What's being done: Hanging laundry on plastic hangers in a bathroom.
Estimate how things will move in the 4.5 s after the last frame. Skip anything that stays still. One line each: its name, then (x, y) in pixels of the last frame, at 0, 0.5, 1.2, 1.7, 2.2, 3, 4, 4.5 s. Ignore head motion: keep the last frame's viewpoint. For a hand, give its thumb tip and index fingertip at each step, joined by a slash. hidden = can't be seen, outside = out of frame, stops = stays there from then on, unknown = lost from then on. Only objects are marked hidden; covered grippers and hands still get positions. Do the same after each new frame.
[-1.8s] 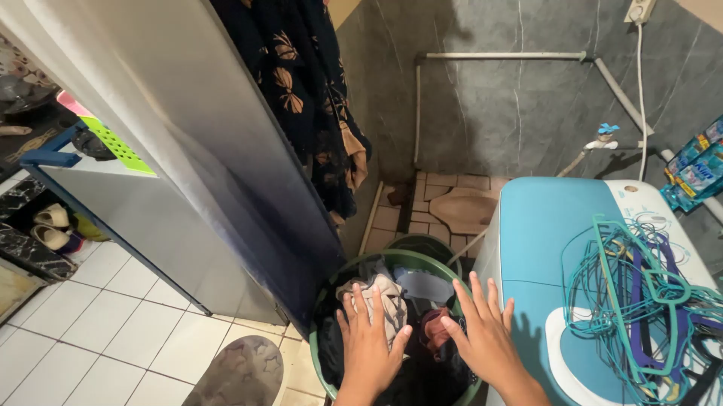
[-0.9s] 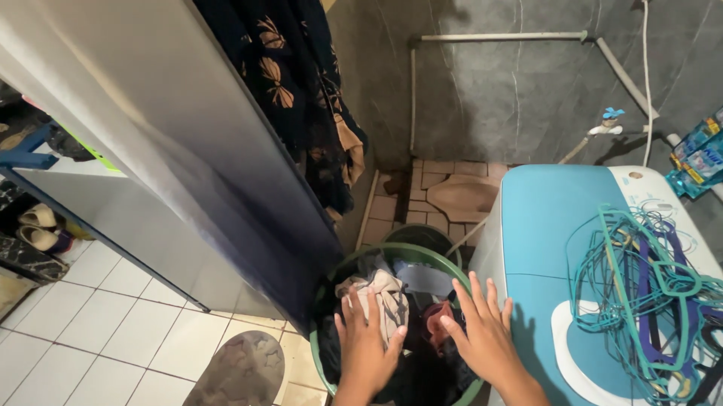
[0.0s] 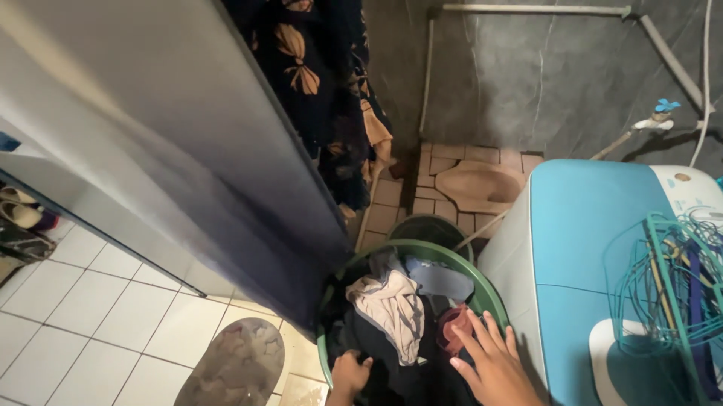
beige underwear with grey trim: (391, 309) (391, 309) (391, 309) (455, 308) (450, 317) (520, 378) (496, 386) (508, 394)
black garment: (375, 352) (421, 336) (379, 316) (375, 315) (371, 346) stops
left hand: (371, 361)/(357, 354) (391, 321)/(407, 305) (371, 342)/(342, 316) (397, 389)/(388, 362) (411, 359)/(399, 335) (452, 345)/(483, 340) (504, 339)/(503, 325) (493, 330)/(496, 325)
right hand: (454, 363)/(455, 323) (450, 366)/(456, 326) (470, 349)/(476, 326) (439, 366)/(438, 350) (453, 330)/(451, 324) (560, 338)/(561, 295) (503, 347)/(503, 322) outside/(483, 390)

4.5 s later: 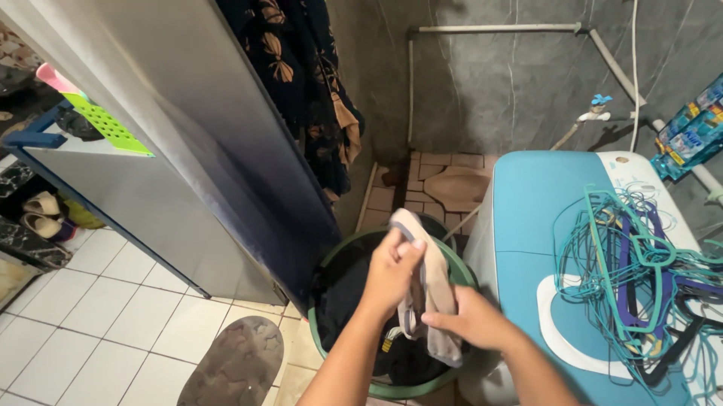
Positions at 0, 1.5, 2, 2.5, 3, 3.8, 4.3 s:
beige underwear with grey trim: (433, 288) (455, 283) (481, 301) (436, 287) (448, 223) (436, 264) (464, 276)
left hand: (424, 245)/(428, 245) (439, 278)/(426, 237) (477, 278)/(458, 225) (281, 183)/(299, 203) (318, 205)/(291, 214) (446, 201)/(454, 207) (449, 247)/(461, 231)
right hand: (427, 319)/(429, 310) (461, 278)/(443, 282) (456, 295)/(451, 291) (486, 307)/(493, 299) (577, 202)/(580, 192) (493, 218)/(476, 221) (453, 247)/(459, 235)

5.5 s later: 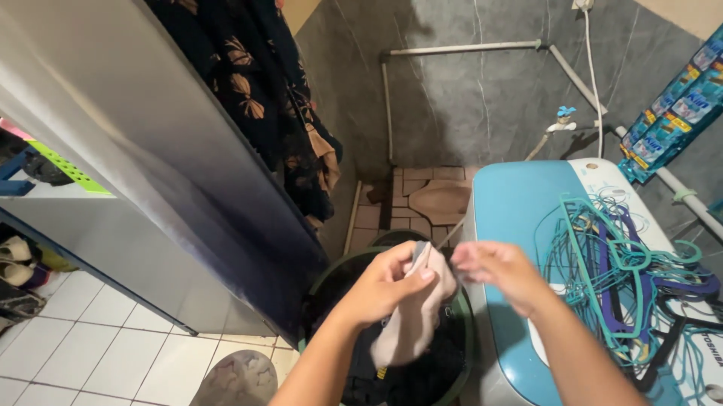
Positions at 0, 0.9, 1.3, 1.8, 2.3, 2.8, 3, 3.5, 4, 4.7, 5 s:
beige underwear with grey trim: (415, 310) (431, 297) (400, 336) (449, 293) (422, 315) (439, 305) (459, 315) (428, 302) (425, 288) (451, 279) (466, 294)
left hand: (430, 274)/(433, 272) (405, 266)/(414, 262) (431, 280)/(439, 267) (420, 307)/(412, 309) (430, 294)/(423, 242) (439, 297)/(431, 255) (444, 322)/(441, 290) (413, 265)/(415, 262) (416, 284)/(436, 254) (383, 312)/(374, 293) (378, 284)/(369, 295)
right hand: (473, 247)/(459, 250) (474, 251)/(469, 251) (438, 291)/(436, 279) (513, 225)/(501, 228) (452, 284)/(443, 271) (446, 293)/(446, 291) (461, 277)/(458, 277) (456, 285)/(455, 276) (433, 295)/(441, 282) (543, 246)/(528, 230) (551, 247)/(539, 228)

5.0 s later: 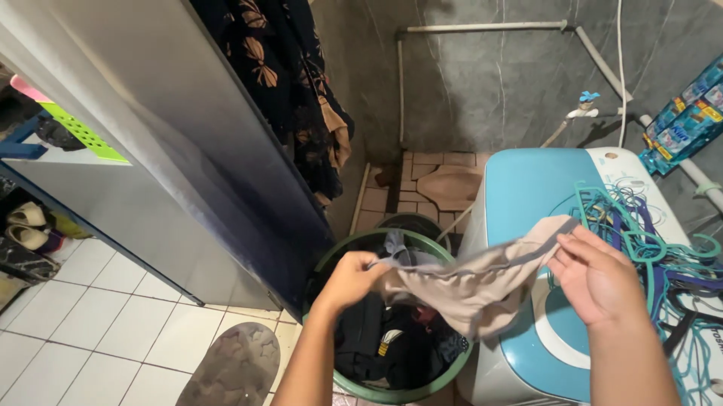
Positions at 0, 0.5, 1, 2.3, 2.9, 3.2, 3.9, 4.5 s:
beige underwear with grey trim: (474, 282) (451, 293) (468, 285) (434, 301) (463, 308) (457, 296) (485, 283) (416, 317)
left hand: (385, 268)/(375, 278) (459, 276)/(468, 236) (460, 302)/(445, 212) (452, 275)/(448, 246) (455, 280)/(450, 253) (443, 284)/(455, 261) (379, 310)/(372, 300) (433, 262)/(430, 279)
right hand: (566, 239)/(554, 219) (501, 275)/(481, 271) (510, 265)/(482, 276) (472, 285)/(475, 267) (462, 279)/(459, 265) (480, 264)/(468, 258) (570, 253)/(561, 221) (473, 280)/(478, 269)

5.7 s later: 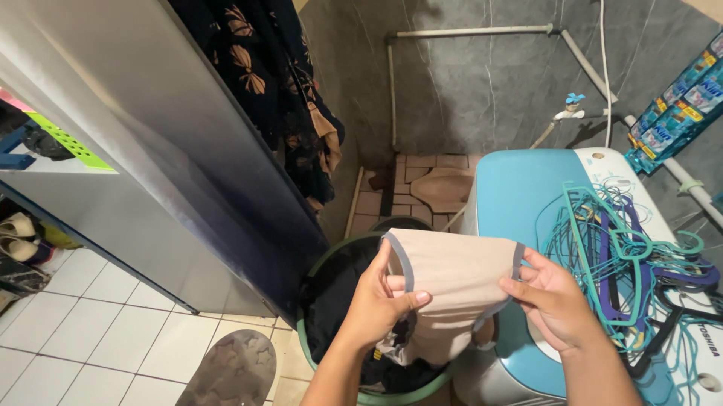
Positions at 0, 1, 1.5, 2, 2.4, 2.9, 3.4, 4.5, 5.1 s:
beige underwear with grey trim: (452, 288) (458, 335) (457, 310) (479, 325) (453, 305) (438, 310) (442, 291) (408, 346) (436, 318)
left hand: (426, 295)/(390, 235) (439, 312)/(446, 306) (433, 353)/(413, 280) (423, 321)/(430, 317) (418, 309)/(404, 262) (341, 276)/(335, 248) (322, 266)/(315, 243) (415, 296)/(417, 283) (421, 293)/(423, 324)
right hand: (506, 283)/(500, 248) (467, 296)/(450, 290) (502, 296)/(495, 299) (529, 279)/(523, 280) (477, 319)/(497, 269) (534, 288)/(535, 252) (556, 280)/(560, 247) (426, 325)/(426, 317) (460, 288)/(444, 286)

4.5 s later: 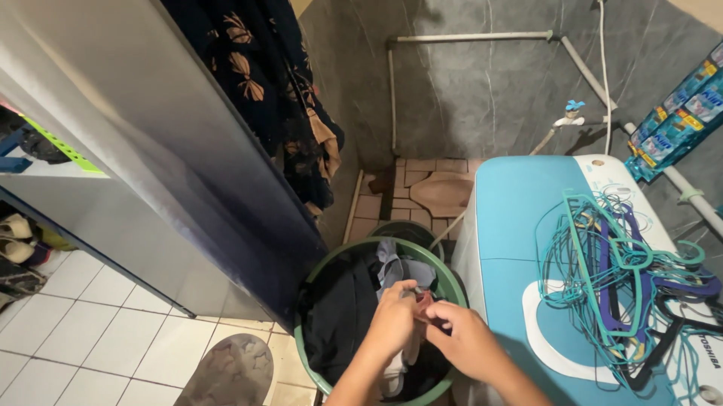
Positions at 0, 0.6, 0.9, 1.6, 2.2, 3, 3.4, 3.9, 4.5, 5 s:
beige underwear with grey trim: (404, 352) (432, 324) (429, 316) (431, 321) (431, 330) (464, 318) (446, 316) (431, 299) (443, 304) (428, 291)
left hand: (412, 302)/(414, 288) (417, 298)/(420, 330) (404, 290)/(410, 306) (402, 287)/(406, 277) (419, 297)/(416, 266) (411, 365)/(403, 355) (436, 328)/(443, 275) (434, 311)/(404, 240) (424, 304)/(411, 253) (359, 281)/(344, 236)
right hand: (422, 331)/(423, 322) (456, 293)/(441, 292) (469, 290)/(456, 284) (477, 295)/(472, 270) (453, 310)/(444, 286) (555, 262)/(555, 251) (503, 285)/(499, 269) (457, 304)/(450, 291) (480, 283)/(469, 284) (519, 304)/(511, 275)

